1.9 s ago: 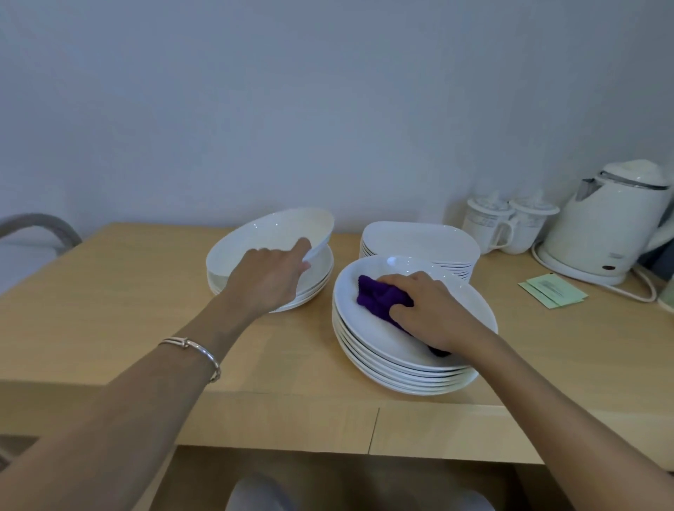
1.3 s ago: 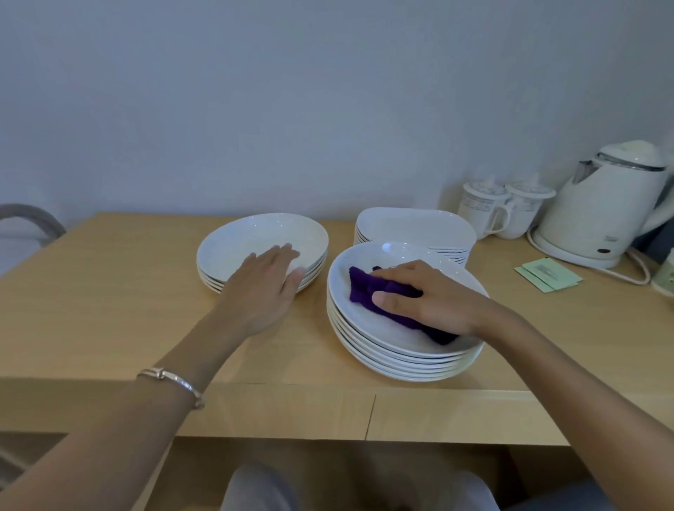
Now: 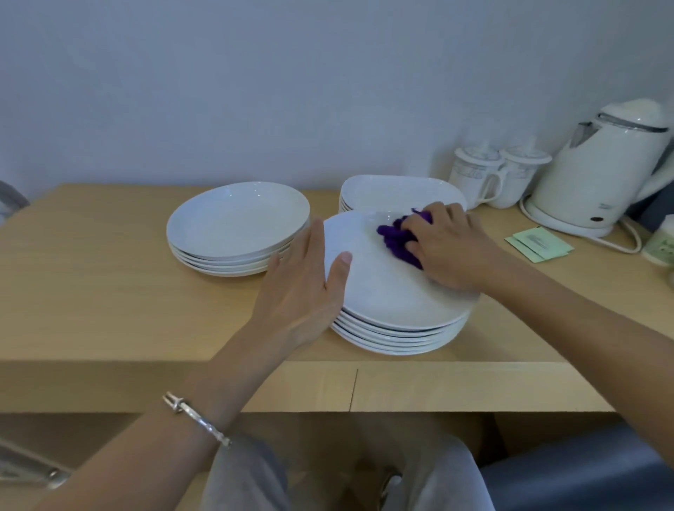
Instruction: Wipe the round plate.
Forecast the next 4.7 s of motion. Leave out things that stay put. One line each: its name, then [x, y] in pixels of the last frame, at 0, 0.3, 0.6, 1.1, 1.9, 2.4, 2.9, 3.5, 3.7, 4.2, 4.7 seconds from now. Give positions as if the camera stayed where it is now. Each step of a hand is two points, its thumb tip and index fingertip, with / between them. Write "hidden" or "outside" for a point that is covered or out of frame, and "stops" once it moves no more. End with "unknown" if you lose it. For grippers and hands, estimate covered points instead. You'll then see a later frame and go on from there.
purple cloth: [401, 238] [355, 288] [370, 224] [334, 240] [514, 214] [436, 205] [371, 212] [368, 203] [283, 168] [408, 192] [389, 265]
round white plate: [398, 269] [399, 269] [397, 270] [402, 270] [402, 254] [375, 238] [366, 248] [361, 249] [360, 250] [368, 246] [371, 251]
left hand: [342, 250]/[316, 210] [335, 232]/[300, 199] [339, 251]/[315, 211] [356, 246]/[304, 208] [443, 267]/[411, 293] [307, 178]/[330, 189] [357, 234]/[329, 197] [384, 309]/[321, 206] [385, 308]/[322, 192] [382, 304]/[321, 207] [387, 293]/[325, 200]
right hand: [408, 237]/[407, 221] [340, 278]/[338, 275] [375, 224]/[375, 211] [334, 242]/[334, 230] [508, 151]/[504, 157] [439, 156]/[431, 143] [374, 211]/[376, 187] [363, 212]/[365, 183] [284, 171]/[278, 148] [401, 171]/[399, 169] [370, 324]/[380, 229]

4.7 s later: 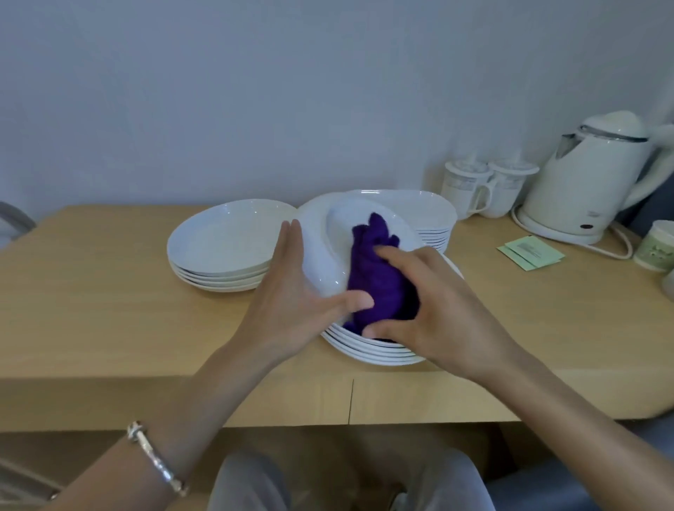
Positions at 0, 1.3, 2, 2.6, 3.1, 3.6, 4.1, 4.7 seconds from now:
purple cloth: [378, 276] [351, 243] [378, 244] [363, 207] [341, 235] [408, 233] [373, 266] [401, 216]
left hand: [376, 304]/[317, 216] [384, 314]/[307, 210] [382, 312]/[306, 210] [382, 311]/[305, 211] [381, 311]/[303, 210] [380, 311]/[304, 211] [378, 312]/[320, 234] [376, 314]/[304, 206]
right hand: [361, 333]/[369, 242] [332, 245]/[332, 199] [360, 266]/[364, 213] [343, 190]/[351, 164] [318, 237]/[322, 203] [394, 204]/[400, 187] [358, 300]/[356, 222] [385, 197]/[385, 187]

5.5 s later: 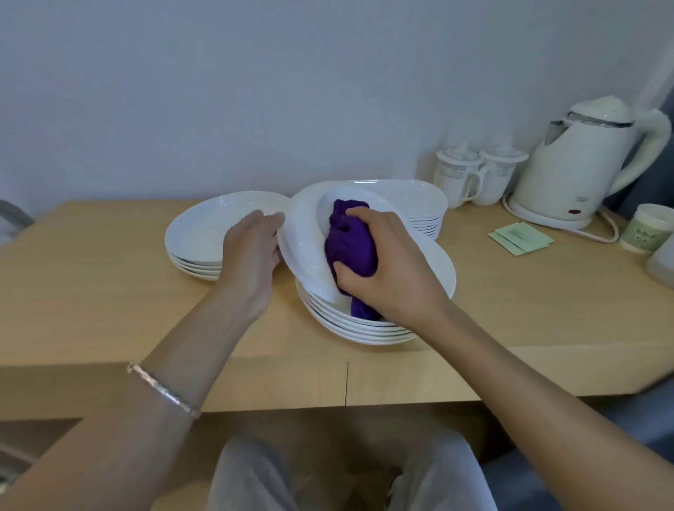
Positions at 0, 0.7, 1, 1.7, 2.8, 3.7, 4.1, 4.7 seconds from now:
purple cloth: [352, 250] [357, 257] [350, 265] [349, 267] [340, 248] [401, 253] [337, 277] [364, 300]
round white plate: [339, 249] [279, 114] [236, 201] [229, 220] stops
round white plate: [433, 270] [433, 270] [433, 270] [433, 270] [379, 265] [377, 267] [366, 257] [372, 258]
left hand: [285, 220]/[271, 217] [261, 87]/[264, 68] [260, 204]/[264, 185] [260, 243]/[265, 238] [351, 246]/[301, 202] [347, 250]/[301, 205] [345, 247]/[290, 203] [348, 250]/[301, 204]
right hand: [332, 264]/[340, 212] [339, 262]/[341, 228] [337, 271]/[342, 252] [335, 282]/[333, 228] [332, 247]/[320, 210] [402, 253]/[380, 225] [311, 272]/[296, 263] [358, 306]/[331, 301]

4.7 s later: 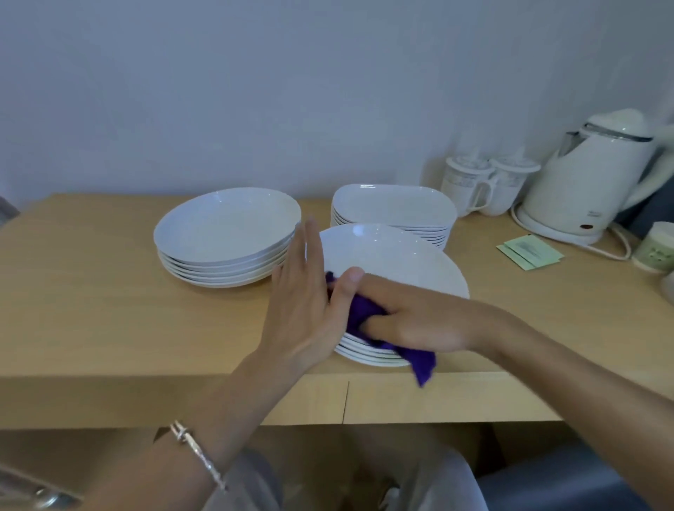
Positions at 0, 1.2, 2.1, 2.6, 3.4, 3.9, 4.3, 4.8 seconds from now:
purple cloth: [371, 318] [512, 161] [391, 236] [391, 235] [327, 235] [382, 216] [309, 253] [414, 235]
round white plate: [390, 281] [396, 225] [360, 267] [360, 267] [355, 269] [362, 264] [362, 267] [360, 261]
left hand: [357, 265]/[307, 211] [392, 165]/[376, 217] [347, 235]/[301, 201] [364, 324]/[308, 234] [370, 315]/[310, 242] [370, 317]/[301, 238] [371, 315]/[311, 239] [369, 315]/[301, 248]
right hand: [364, 325]/[335, 318] [518, 134]/[494, 74] [379, 244]/[382, 200] [382, 237]/[384, 194] [300, 225]/[295, 216] [377, 206]/[369, 194] [280, 223]/[270, 203] [406, 219]/[408, 200]

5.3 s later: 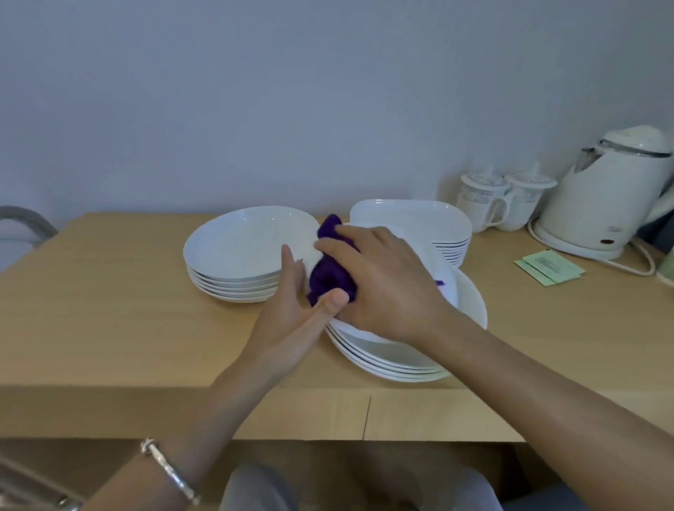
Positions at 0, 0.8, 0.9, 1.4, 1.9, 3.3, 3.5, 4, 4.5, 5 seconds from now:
purple cloth: [331, 270] [380, 215] [378, 215] [385, 211] [472, 236] [425, 272] [371, 294] [374, 245] [428, 217] [385, 272]
round white plate: [381, 282] [411, 295] [411, 296] [422, 294] [427, 288] [363, 268] [357, 271] [353, 268] [339, 199] [238, 226]
left hand: [349, 290]/[286, 238] [414, 336]/[363, 244] [413, 337]/[364, 245] [434, 332]/[384, 245] [426, 331]/[380, 254] [363, 302]/[309, 242] [345, 302]/[307, 237] [290, 317]/[320, 266] [271, 214]/[286, 187] [213, 251]/[221, 235]
right hand: [321, 295]/[318, 241] [374, 217]/[381, 190] [372, 217]/[379, 190] [385, 202]/[391, 178] [469, 216]/[473, 208] [413, 302]/[428, 257] [368, 326]/[363, 281] [374, 257]/[372, 224] [424, 229]/[436, 187] [385, 278]/[384, 248]

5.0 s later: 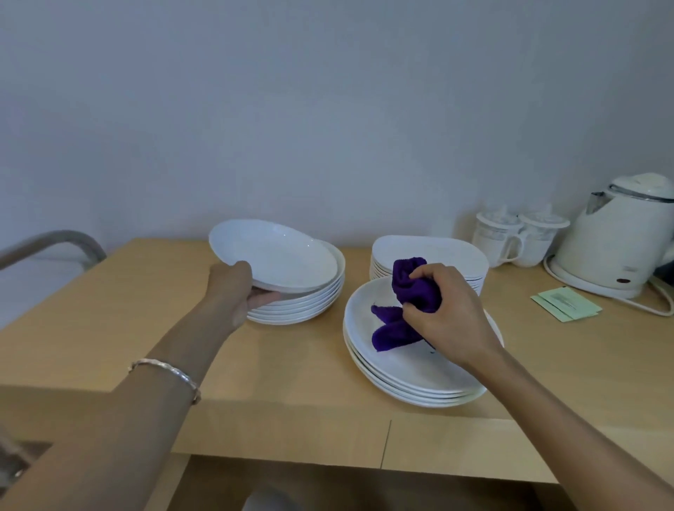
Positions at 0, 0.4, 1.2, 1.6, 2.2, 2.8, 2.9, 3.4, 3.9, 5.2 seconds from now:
purple cloth: [406, 301] [397, 317] [385, 332] [414, 295] [383, 297] [364, 305] [363, 306] [368, 303] [347, 314] [407, 332]
round white plate: [421, 335] [421, 335] [421, 335] [425, 331] [427, 336] [431, 332] [429, 332] [406, 333] [407, 331] [400, 333]
left hand: [252, 277]/[259, 263] [249, 246]/[253, 278] [321, 280]/[289, 254] [378, 323]/[357, 281] [379, 319]/[360, 281] [381, 325]/[359, 281] [379, 327]/[358, 284] [351, 327]/[339, 283] [366, 332]/[338, 282] [404, 399]/[392, 365]
right hand: [406, 307]/[406, 279] [396, 327]/[393, 296] [372, 356]/[366, 305] [409, 300]/[404, 277] [386, 303]/[381, 282] [361, 326]/[367, 326] [361, 324]/[368, 323] [366, 312]/[362, 302] [341, 334]/[338, 328] [406, 324]/[394, 308]

